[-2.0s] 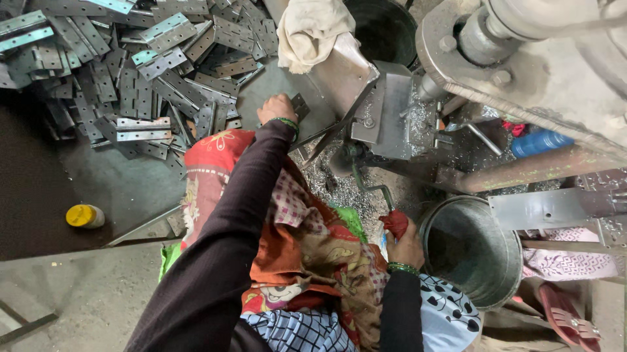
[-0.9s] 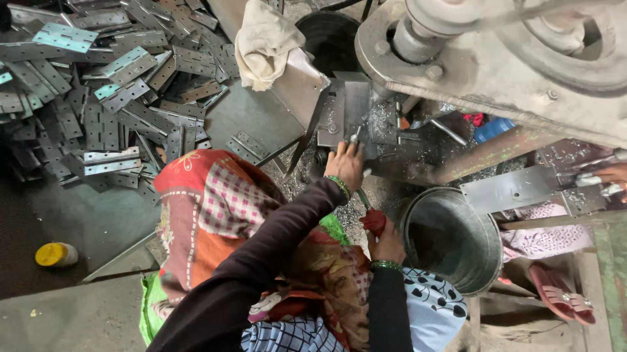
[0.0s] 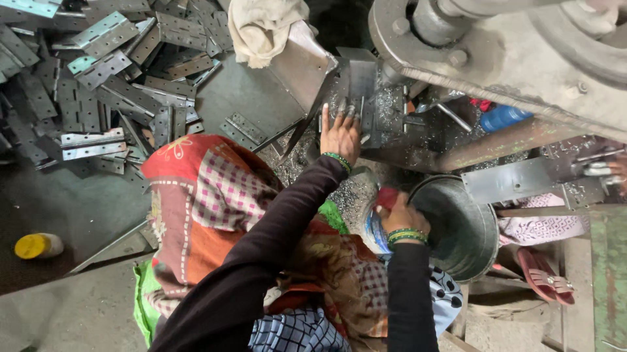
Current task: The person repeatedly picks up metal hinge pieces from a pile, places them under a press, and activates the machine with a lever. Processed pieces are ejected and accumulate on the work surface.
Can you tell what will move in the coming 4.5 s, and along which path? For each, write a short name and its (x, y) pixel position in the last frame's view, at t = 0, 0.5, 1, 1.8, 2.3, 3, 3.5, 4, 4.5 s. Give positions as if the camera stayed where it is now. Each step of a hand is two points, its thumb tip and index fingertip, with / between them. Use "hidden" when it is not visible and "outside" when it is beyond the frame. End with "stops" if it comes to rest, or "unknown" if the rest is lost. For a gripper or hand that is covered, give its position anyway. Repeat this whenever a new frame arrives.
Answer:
crank lever with red cloth grip: (378, 186) (367, 189) (365, 188) (373, 184) (367, 187) (361, 184) (363, 187) (372, 181) (375, 180)
steel hinge: (359, 114) (358, 114) (360, 105) (359, 94) (360, 82) hidden hidden hidden hidden
steel hinge: hidden hidden hidden hidden hidden (357, 144) (367, 125) (356, 115) (357, 115)
left hand: (353, 131)/(355, 113) (353, 136)/(355, 120) (356, 126)/(358, 105) (358, 105)/(360, 89) (364, 99)/(365, 75) (350, 151)/(361, 138) (371, 155)/(371, 133) (360, 133)/(352, 109) (355, 131)/(354, 113)
right hand: (379, 210)/(399, 200) (367, 218)/(390, 205) (363, 214)/(385, 201) (380, 211)/(397, 200) (371, 217)/(389, 199) (361, 214)/(382, 198) (362, 215)/(384, 198) (376, 209)/(398, 200) (380, 206)/(402, 199)

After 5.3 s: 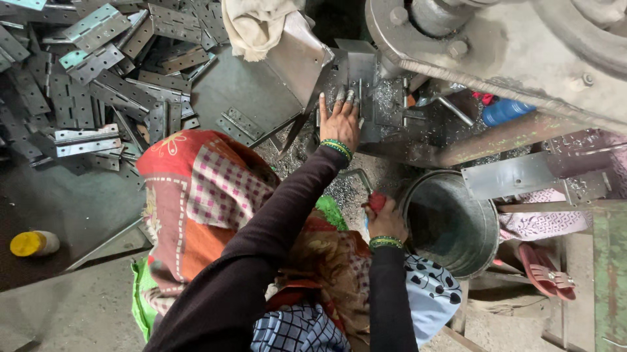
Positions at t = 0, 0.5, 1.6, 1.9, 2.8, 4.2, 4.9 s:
crank lever with red cloth grip: (365, 182) (372, 174) (373, 175) (362, 185) (369, 177) (354, 174) (358, 174)
steel hinge: (358, 100) (357, 100) (359, 85) (360, 80) (360, 76) hidden hidden
steel hinge: (239, 127) (239, 127) (239, 127) (239, 127) (239, 127) (215, 106) (218, 102)
left hand: (354, 119)/(354, 101) (356, 121)/(356, 103) (357, 96)/(358, 79) (355, 97)/(356, 80) (352, 112)/(353, 92) (232, 105)/(228, 98) (254, 116)/(233, 99)
right hand: (367, 206)/(389, 197) (376, 201)/(399, 194) (378, 203)/(399, 195) (359, 209)/(382, 199) (374, 203)/(392, 194) (357, 209)/(377, 193) (360, 208)/(381, 193)

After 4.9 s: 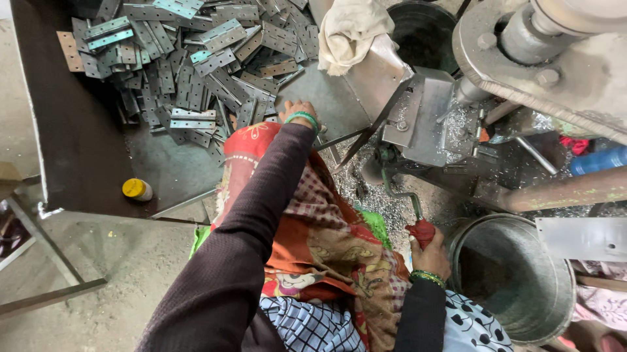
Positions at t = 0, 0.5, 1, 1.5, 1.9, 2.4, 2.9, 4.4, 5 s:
crank lever with red cloth grip: (415, 203) (415, 203) (415, 206) (418, 207) (430, 212) (425, 214) (421, 215) (432, 209) (428, 206)
steel hinge: (298, 110) (301, 107) (333, 125) (430, 147) (430, 142) (431, 138) (430, 136) (433, 115) (434, 113)
left hand: (325, 128)/(310, 111) (328, 126)/(315, 105) (335, 118)/(322, 114) (410, 168)/(402, 160) (434, 165)/(427, 133) (433, 159)/(427, 132) (423, 159)/(427, 136) (424, 129)/(435, 105) (435, 145)/(432, 109)
right hand: (411, 239)/(437, 228) (411, 238)/(437, 228) (411, 239)/(437, 227) (414, 240)/(440, 228) (424, 238)/(451, 229) (421, 239)/(447, 233) (413, 244)/(441, 236) (432, 235)/(458, 233) (429, 236)/(454, 228)

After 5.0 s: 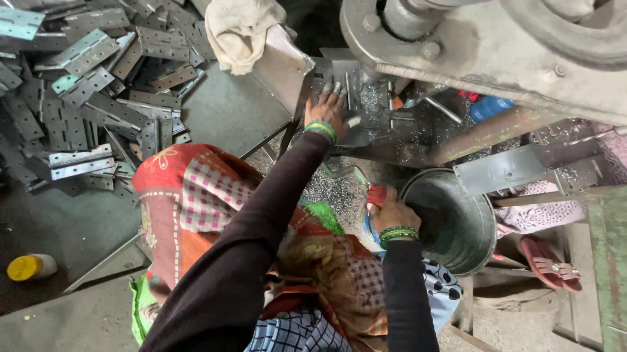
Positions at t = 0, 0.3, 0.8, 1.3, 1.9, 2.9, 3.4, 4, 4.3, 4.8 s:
steel hinge: hidden (350, 142) (344, 108) (341, 114) (346, 113) (346, 98) (347, 86) hidden hidden hidden
left hand: (354, 121)/(344, 87) (334, 153)/(339, 140) (357, 103)/(343, 100) (352, 136)/(338, 108) (341, 132)/(344, 111) (342, 110)/(344, 90) (343, 103)/(347, 83) (355, 115)/(347, 88) (280, 136)/(290, 122) (109, 174)/(113, 143)
right hand: (371, 206)/(390, 193) (360, 214)/(381, 199) (356, 214)/(374, 195) (364, 212)/(381, 197) (368, 214)/(385, 197) (357, 216)/(377, 199) (357, 216)/(378, 199) (361, 214)/(380, 196) (358, 211)/(377, 195) (356, 210)/(374, 190)

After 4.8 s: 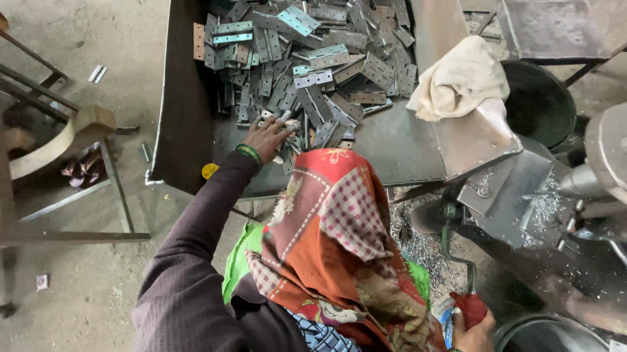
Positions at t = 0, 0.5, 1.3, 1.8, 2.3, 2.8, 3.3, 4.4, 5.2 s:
crank lever with red cloth grip: (470, 272) (475, 281) (474, 277) (475, 274) (474, 272) (475, 277) (473, 275) (490, 289) (472, 283)
shiny silver-blue hinge: (280, 123) (295, 136) (335, 138) stops
steel hinge: hidden hidden (404, 141) (404, 141) (404, 141) (404, 134) (424, 162) (513, 211) (521, 202)
left hand: (279, 144)/(296, 126) (342, 138)/(359, 133) (307, 151)/(302, 125) (339, 137)/(334, 124) (418, 125)/(418, 113) (403, 124)/(399, 118) (413, 166)/(425, 159) (499, 228)/(508, 206) (503, 216)/(515, 198)
right hand: (452, 305)/(486, 299) (458, 312)/(491, 303) (456, 314)/(490, 311) (454, 309)/(490, 310) (460, 312)/(492, 309) (460, 316)/(494, 315) (456, 311)/(491, 312) (477, 320)/(511, 329) (453, 316)/(489, 318)

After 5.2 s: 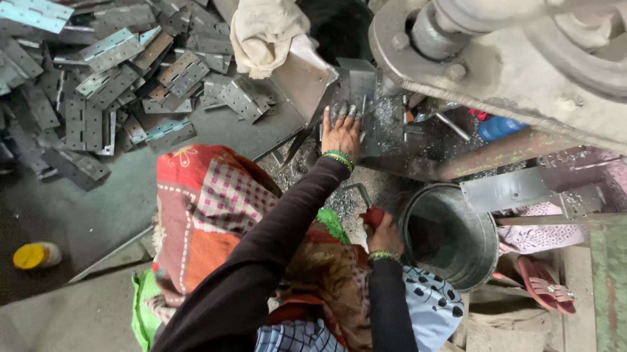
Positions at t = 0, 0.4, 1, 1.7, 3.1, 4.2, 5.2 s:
steel hinge: (360, 115) (360, 108) (359, 105) (361, 96) hidden hidden hidden
steel hinge: hidden hidden hidden hidden (359, 134) (357, 123) (358, 109)
left hand: (356, 132)/(358, 113) (355, 121)/(358, 100) (357, 122)/(360, 104) (355, 111)/(357, 97) (367, 159)/(363, 129) (351, 146)/(353, 125) (354, 122)/(357, 101)
right hand: (363, 228)/(385, 214) (377, 222)/(395, 212) (368, 222)/(389, 216) (359, 230)/(380, 216) (358, 222)/(379, 206) (361, 229)/(384, 211) (377, 217)/(399, 204)

